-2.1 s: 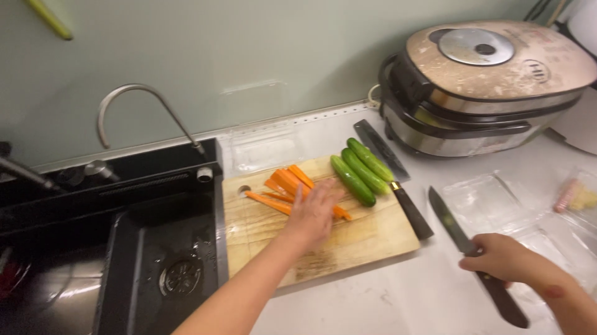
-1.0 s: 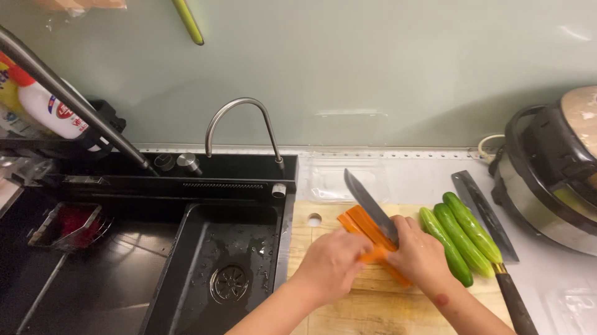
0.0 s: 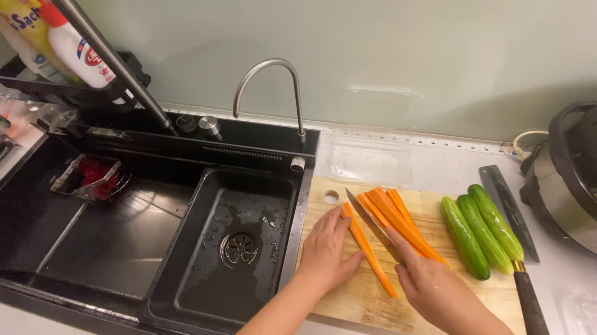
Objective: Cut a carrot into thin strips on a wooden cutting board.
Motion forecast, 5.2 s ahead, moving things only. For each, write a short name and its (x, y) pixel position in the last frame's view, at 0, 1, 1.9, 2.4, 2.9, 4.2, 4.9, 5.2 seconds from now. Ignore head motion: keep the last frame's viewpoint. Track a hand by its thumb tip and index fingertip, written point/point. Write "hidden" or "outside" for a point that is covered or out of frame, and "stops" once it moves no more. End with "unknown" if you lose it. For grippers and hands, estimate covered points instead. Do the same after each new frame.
kitchen knife with pointed blade and dark handle: (394, 251) (403, 279) outside (445, 316) (419, 297) outside (385, 257) (379, 250)
left hand: (360, 253)/(345, 216) (363, 258)/(347, 220) (362, 252)/(346, 217) (363, 255)/(346, 219) (362, 254)/(346, 219) (363, 254)/(346, 218) (340, 211)/(329, 214) (340, 212)/(329, 214)
right hand: (399, 268)/(391, 225) (409, 285)/(384, 248) outside/(528, 331) (452, 334)/(426, 284) (422, 306)/(403, 265) outside/(549, 306) (385, 265)/(371, 231) (380, 255)/(367, 225)

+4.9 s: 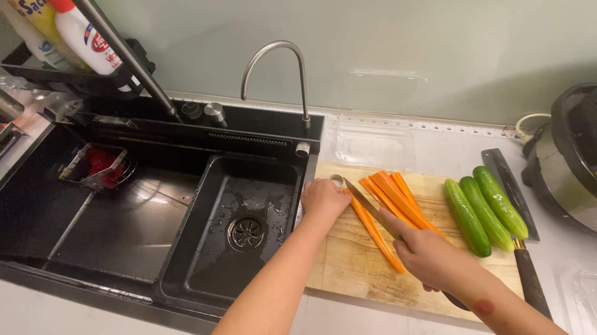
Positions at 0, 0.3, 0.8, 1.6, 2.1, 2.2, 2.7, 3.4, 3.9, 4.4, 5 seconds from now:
kitchen knife with pointed blade and dark handle: (394, 233) (388, 226) (415, 251) (493, 331) (391, 231) (389, 230) (385, 231) (401, 245) (425, 276) (470, 325) (466, 251)
left hand: (348, 193)/(337, 196) (348, 194)/(336, 197) (346, 194)/(338, 193) (345, 193)/(338, 194) (347, 193)/(334, 192) (348, 194)/(331, 191) (347, 193)/(331, 188) (359, 215)/(343, 205) (357, 215)/(342, 208) (356, 211)/(345, 206) (348, 227)/(350, 219)
right hand: (395, 239)/(379, 209) (390, 230)/(376, 204) (424, 258)/(396, 224) (469, 290)/(441, 251) (393, 237)/(379, 207) (392, 238)/(378, 208) (398, 237)/(374, 205) (412, 253)/(386, 217) (434, 282)/(403, 244) (569, 315)/(527, 271) (461, 266)/(449, 232)

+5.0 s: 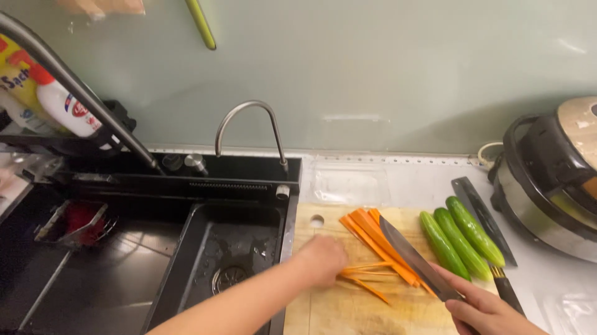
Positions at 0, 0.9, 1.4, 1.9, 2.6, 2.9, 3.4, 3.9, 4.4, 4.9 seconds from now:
kitchen knife with pointed blade and dark handle: (446, 290) (450, 278) (444, 273) (442, 273) (410, 288) (397, 269) (385, 273) (386, 286) (384, 285) (398, 295)
long carrot slice: (359, 274) (346, 188) stops
long carrot slice: hidden hidden (398, 262) (368, 279) (363, 290) (361, 289) (357, 289) (361, 285) stops
left hand: (330, 274)/(332, 265) (374, 238)/(380, 236) (374, 251)/(379, 245) (361, 267)/(360, 263) (363, 310)/(352, 263) (361, 307)/(365, 282) (367, 320)/(348, 260) (365, 305)/(340, 247) (367, 303)/(341, 250) (367, 300)/(340, 253)
right hand: (443, 308)/(428, 271) (451, 294)/(445, 266) (441, 283)/(435, 254) (434, 280)/(432, 251) (403, 297)/(395, 264) (385, 281)/(387, 243) (382, 284)/(378, 250) (382, 294)/(373, 257) (381, 291)/(372, 257) (395, 301)/(379, 268)

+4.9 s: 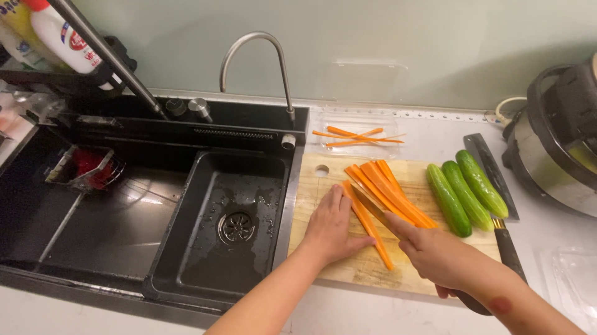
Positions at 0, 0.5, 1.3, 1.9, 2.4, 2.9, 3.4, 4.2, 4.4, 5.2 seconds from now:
kitchen knife with pointed blade and dark handle: (403, 236) (443, 290) (395, 225) (399, 233) (441, 292) (470, 285) (389, 225) (423, 265) (437, 285) (415, 245)
left hand: (372, 242)/(347, 198) (374, 241)/(346, 194) (370, 243)/(344, 195) (371, 241)/(346, 194) (371, 241)/(345, 193) (372, 238)/(347, 195) (367, 237)/(346, 197) (366, 234)/(346, 198) (367, 234)/(346, 197) (338, 193)/(332, 193)
right hand: (400, 241)/(386, 212) (448, 299)/(422, 260) (391, 230)/(381, 200) (396, 236)/(383, 206) (478, 302)/(444, 260) (474, 302)/(445, 265) (383, 229)/(371, 198) (424, 270)/(401, 235) (463, 289)/(432, 251) (412, 252)/(396, 217)

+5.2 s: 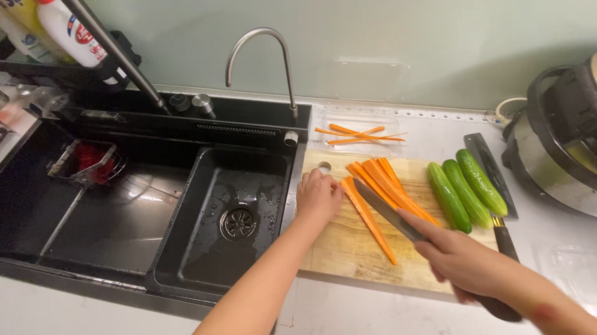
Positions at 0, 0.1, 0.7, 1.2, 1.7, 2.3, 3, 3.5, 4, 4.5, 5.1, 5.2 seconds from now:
kitchen knife with pointed blade and dark handle: (420, 240) (402, 231) (385, 223) (396, 236) (399, 237) (420, 262) (486, 266) (444, 220) (459, 216) (454, 213) (427, 189) (431, 192)
long carrot slice: (368, 219) (369, 220) (370, 221) (370, 222) (370, 218) (368, 218) (375, 223) (369, 235) (372, 133) (367, 137) (351, 136) (351, 136)
left hand: (342, 190)/(336, 190) (340, 186)/(335, 189) (345, 187)/(337, 187) (345, 189)/(336, 187) (349, 201)/(341, 200) (350, 203)/(341, 198) (351, 201)/(362, 191) (341, 221)/(350, 206) (336, 142)/(344, 132) (344, 139)/(364, 126) (368, 179)/(373, 176) (369, 185)/(372, 184)
right hand: (417, 247)/(401, 213) (397, 236)/(384, 204) (383, 226)/(370, 196) (401, 239)/(383, 207) (406, 241)/(386, 209) (426, 268)/(403, 232) (488, 277)/(466, 243) (439, 224)/(431, 201) (456, 226)/(451, 202) (453, 225)/(449, 203) (407, 208)/(430, 162) (409, 209)/(431, 167)

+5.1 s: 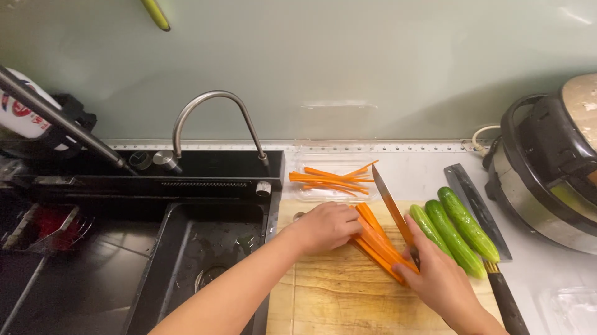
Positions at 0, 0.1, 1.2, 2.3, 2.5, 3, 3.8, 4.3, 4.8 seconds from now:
kitchen knife with pointed blade and dark handle: (412, 244) (418, 247) (372, 287) (372, 288) (369, 289) outside (380, 297) (369, 294) (386, 311)
long carrot slice: (377, 255) (379, 257) (342, 278) (352, 273) stops
left hand: (348, 235)/(353, 232) (349, 242)/(353, 242) (330, 258)/(314, 241) (331, 248)/(335, 248) (331, 245)/(332, 246) (330, 245)/(329, 246) (330, 240)/(330, 246) stops
right hand: (393, 267)/(412, 213) (396, 267)/(414, 217) (371, 303)/(362, 254) (370, 297)/(356, 257) (371, 295)/(351, 254) outside/(388, 299) (377, 306)/(359, 262) (371, 303)/(349, 258) (392, 318)/(364, 273)

